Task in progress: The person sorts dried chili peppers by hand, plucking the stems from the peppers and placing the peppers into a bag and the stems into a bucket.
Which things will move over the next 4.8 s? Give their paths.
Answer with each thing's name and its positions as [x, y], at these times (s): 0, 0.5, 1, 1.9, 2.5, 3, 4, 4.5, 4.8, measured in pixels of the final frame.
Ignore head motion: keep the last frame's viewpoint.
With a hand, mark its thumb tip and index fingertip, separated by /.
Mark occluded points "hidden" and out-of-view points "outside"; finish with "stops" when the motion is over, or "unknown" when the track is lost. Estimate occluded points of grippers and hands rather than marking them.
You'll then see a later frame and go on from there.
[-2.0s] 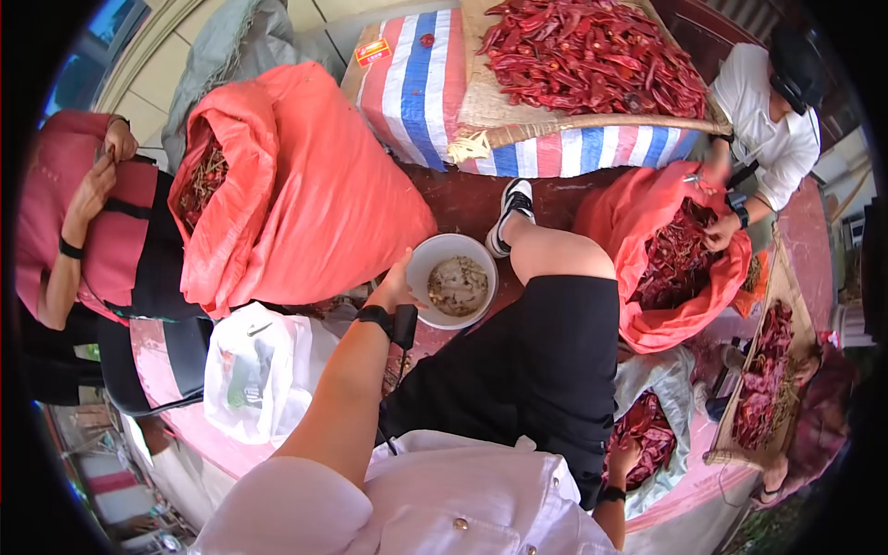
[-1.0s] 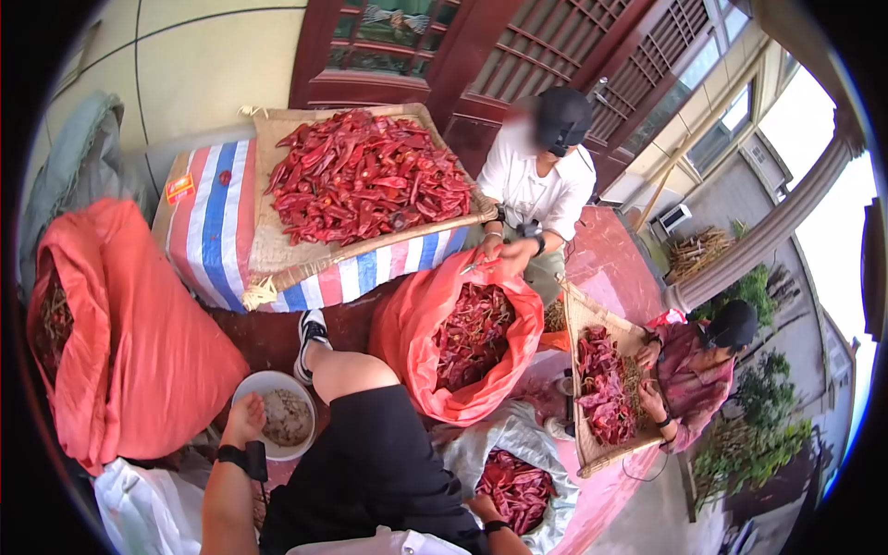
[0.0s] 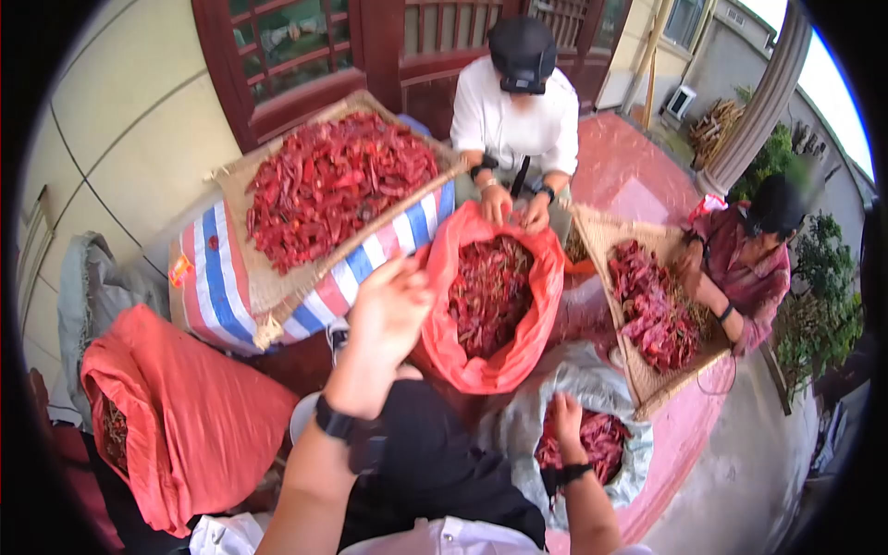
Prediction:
dried red chili pepper: hidden hidden hidden [480, 334] [486, 314] [486, 342] [478, 321] [539, 384] hidden
left hand: [398, 258]/[405, 254] [427, 270]/[425, 269] [431, 258]/[430, 255] [482, 310]/[483, 307] [476, 303]/[477, 299] [482, 311]/[483, 313] [470, 302]/[474, 305] [442, 298]/[442, 294] [445, 294]/[445, 290]
right hand: [559, 395]/[551, 403] [477, 353]/[481, 344] [474, 332]/[483, 325] [481, 348]/[482, 323] [482, 322]/[489, 291] [488, 320]/[478, 330] [479, 322]/[471, 328] [544, 382]/[534, 384] [577, 413]/[583, 411]

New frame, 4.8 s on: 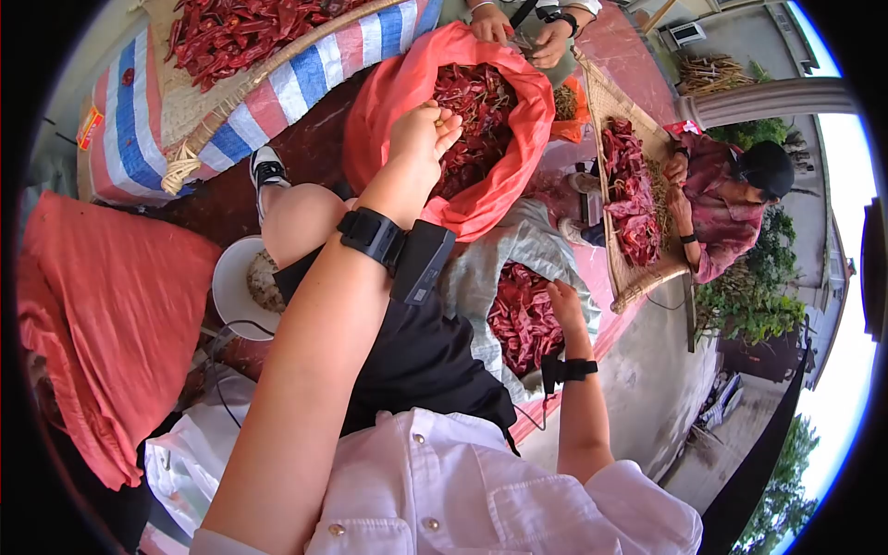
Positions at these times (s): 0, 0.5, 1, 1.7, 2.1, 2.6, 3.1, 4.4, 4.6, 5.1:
dried red chili pepper: hidden hidden hidden hidden [486, 191] [487, 207] [502, 216] [520, 193] [512, 192] [516, 221]
left hand: [436, 110]/[435, 104] [425, 73]/[424, 75] [418, 63]/[419, 63] [483, 140]/[480, 154] [482, 156]/[475, 159] [493, 181]/[486, 178] [507, 191]/[508, 188] [517, 158]/[518, 165] [523, 163]/[518, 172] [531, 186]/[529, 186]
right hand: [547, 285]/[550, 284] [447, 185]/[452, 171] [430, 172]/[431, 166] [483, 207]/[480, 196] [493, 229]/[494, 214] [502, 214]/[512, 192] [520, 190]/[502, 206] [521, 188]/[508, 180] [517, 180]/[503, 175] [518, 192]/[514, 189]

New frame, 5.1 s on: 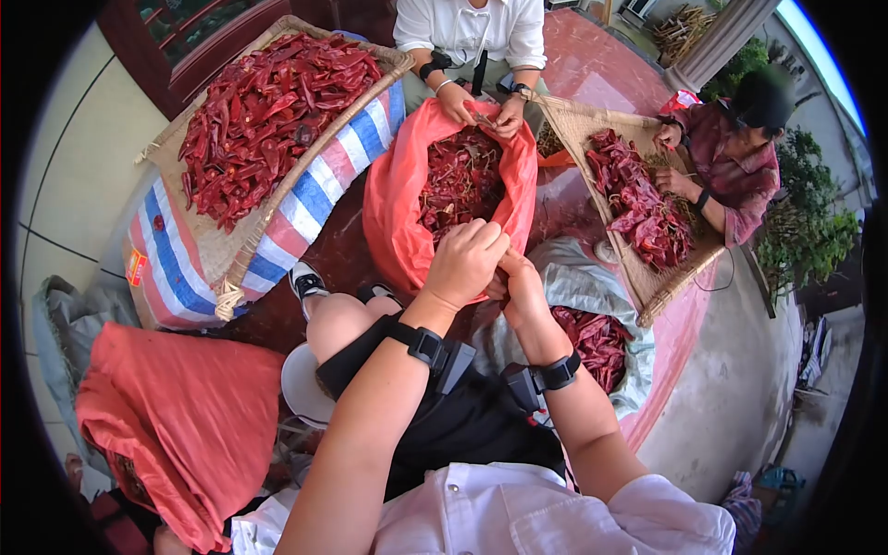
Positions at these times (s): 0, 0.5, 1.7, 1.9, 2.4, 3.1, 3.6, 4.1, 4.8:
dried red chili pepper: [499, 282] [534, 287] hidden hidden hidden hidden hidden hidden hidden
dried red chili pepper: hidden hidden hidden [454, 229] [480, 209] [486, 239] [486, 252] [484, 248] [492, 220]
left hand: [501, 247]/[497, 248] [418, 212]/[420, 224] [387, 170]/[389, 175] [408, 179]/[406, 185] [457, 215]/[461, 219] [475, 234]/[474, 239] [472, 229]/[469, 227] [476, 219]/[480, 232] [476, 212]/[486, 213]
right hand: [496, 254]/[491, 254] [534, 287]/[525, 294] [442, 257]/[440, 243] [464, 234]/[460, 226] [537, 230]/[507, 217] [482, 249]/[480, 238] [484, 231]/[480, 245] [489, 230]/[483, 242] [485, 229]/[484, 228]

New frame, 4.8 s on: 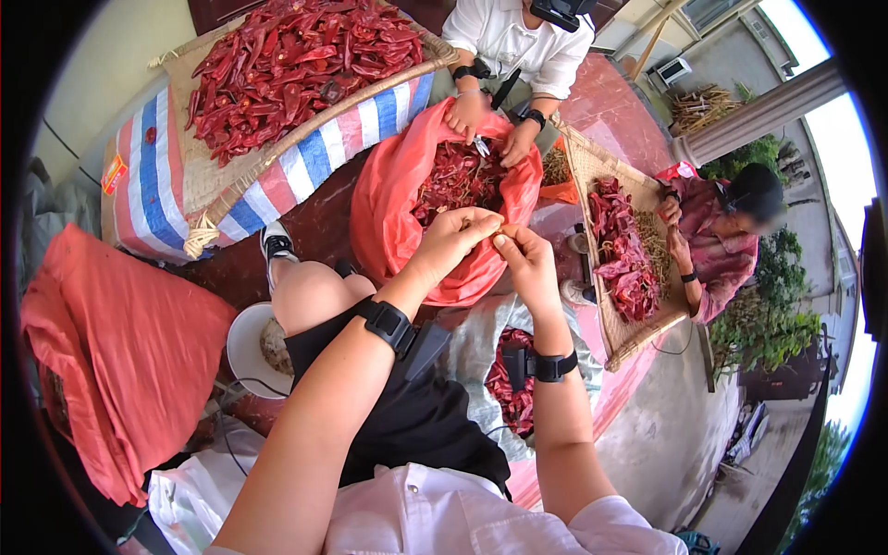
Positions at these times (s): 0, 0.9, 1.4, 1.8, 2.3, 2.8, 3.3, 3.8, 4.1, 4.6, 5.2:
dried red chili pepper: [505, 232] [475, 233] [519, 296] hidden hidden hidden hidden hidden hidden hidden hidden
dried red chili pepper: hidden hidden hidden hidden hidden [465, 205] [476, 210] [486, 246] [490, 251] [469, 227] [474, 231]
bunch of chili stems: hidden hidden [454, 220] [441, 215] [408, 163] [418, 174] hidden hidden hidden [463, 205] [467, 203]
left hand: [494, 220]/[501, 223] [473, 213]/[466, 222] [452, 200]/[459, 205] [447, 193]/[450, 196] [410, 139]/[414, 141] [422, 151]/[426, 153] [452, 191]/[454, 203] [471, 213]/[473, 226] [481, 217]/[481, 228] [459, 204]/[454, 216] [458, 193]/[464, 203]
right hand: [496, 238]/[494, 237] [476, 233]/[469, 230] [520, 298]/[515, 294] [529, 352]/[533, 343] [432, 233]/[434, 218] [476, 222]/[476, 213] [524, 246]/[502, 227] [485, 233]/[472, 240] [488, 228]/[476, 238] [466, 221]/[457, 220] [482, 223]/[473, 223]

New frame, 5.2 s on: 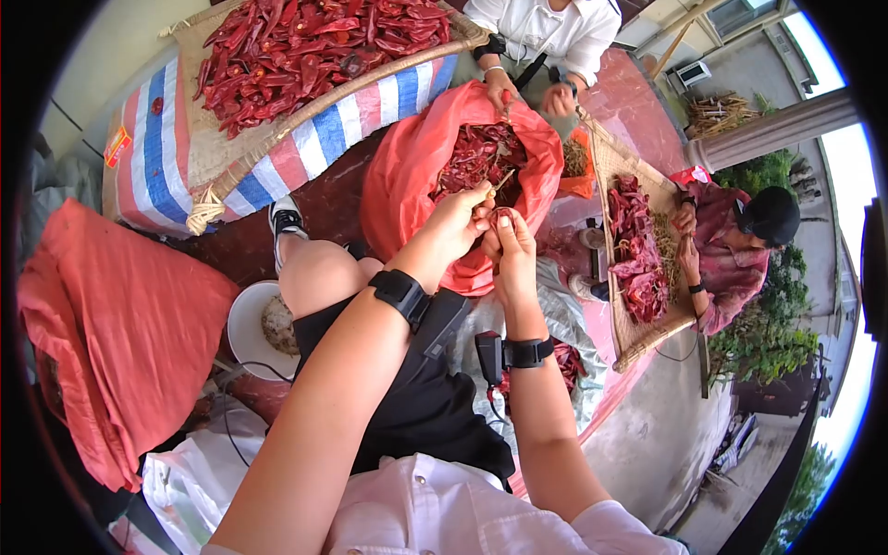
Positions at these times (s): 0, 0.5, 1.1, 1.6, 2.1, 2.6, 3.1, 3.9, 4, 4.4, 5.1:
pale dried red chili pepper: hidden hidden hidden hidden [521, 187] [512, 191] [493, 197] [502, 210] [505, 219] [521, 242] [484, 212]
bunch of chili stems: [493, 191] [467, 187] [463, 151] [456, 143] hidden hidden hidden hidden hidden hidden hidden
left hand: [484, 181]/[489, 192] [474, 172]/[481, 173] [460, 157]/[460, 146] [479, 145]/[473, 140] [479, 179]/[465, 175] [476, 186]/[477, 177] [475, 187]/[473, 188] [498, 197]/[500, 204] [494, 193]/[498, 200] [495, 196]/[504, 201] [482, 182]/[479, 190]
right hand: [508, 214]/[498, 213] [553, 357]/[553, 347] [454, 234]/[457, 224] [451, 237]/[453, 217] [545, 209]/[524, 194] [544, 217]/[509, 195] [499, 219]/[508, 193] [504, 204]/[499, 197] [507, 203]/[496, 196] [518, 209]/[500, 196] [488, 200]/[485, 199]

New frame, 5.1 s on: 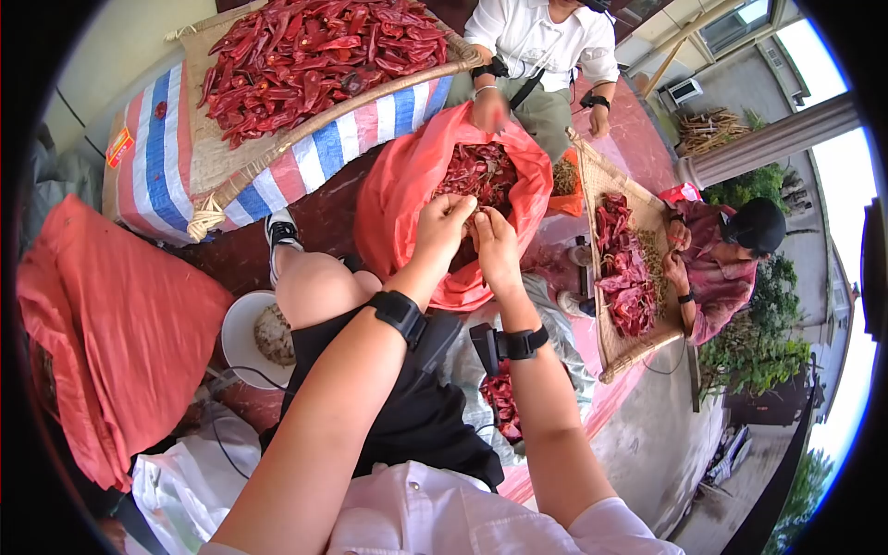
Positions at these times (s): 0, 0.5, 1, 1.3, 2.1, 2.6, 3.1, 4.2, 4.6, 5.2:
pale dried red chili pepper: [475, 229] [508, 242] hidden hidden hidden hidden hidden hidden hidden hidden
dried red chili pepper: hidden hidden hidden hidden [455, 241] [527, 353] hidden hidden hidden hidden
dried red chili pepper: hidden hidden hidden hidden hidden hidden hidden [463, 232] [483, 233] [504, 196]
bunch of chili stems: hidden [441, 199] [445, 213] [428, 185] [419, 160] [424, 170] [426, 158] [431, 160] [429, 169] hidden
left hand: [474, 200]/[471, 207] [426, 173]/[432, 184] [445, 184]/[443, 198] [422, 167]/[428, 177] [416, 140]/[418, 147] [422, 144]/[425, 153] [423, 134]/[428, 142] [428, 134]/[432, 144] [428, 139]/[429, 153] [486, 186]/[485, 190]
right hand: [478, 217]/[476, 216] [508, 240]/[496, 239] [546, 366]/[550, 360] [534, 308]/[530, 304] [461, 241]/[457, 237] [522, 358]/[522, 345] [444, 257]/[457, 240] [476, 237]/[470, 236] [489, 241]/[490, 234] [500, 195]/[500, 191]

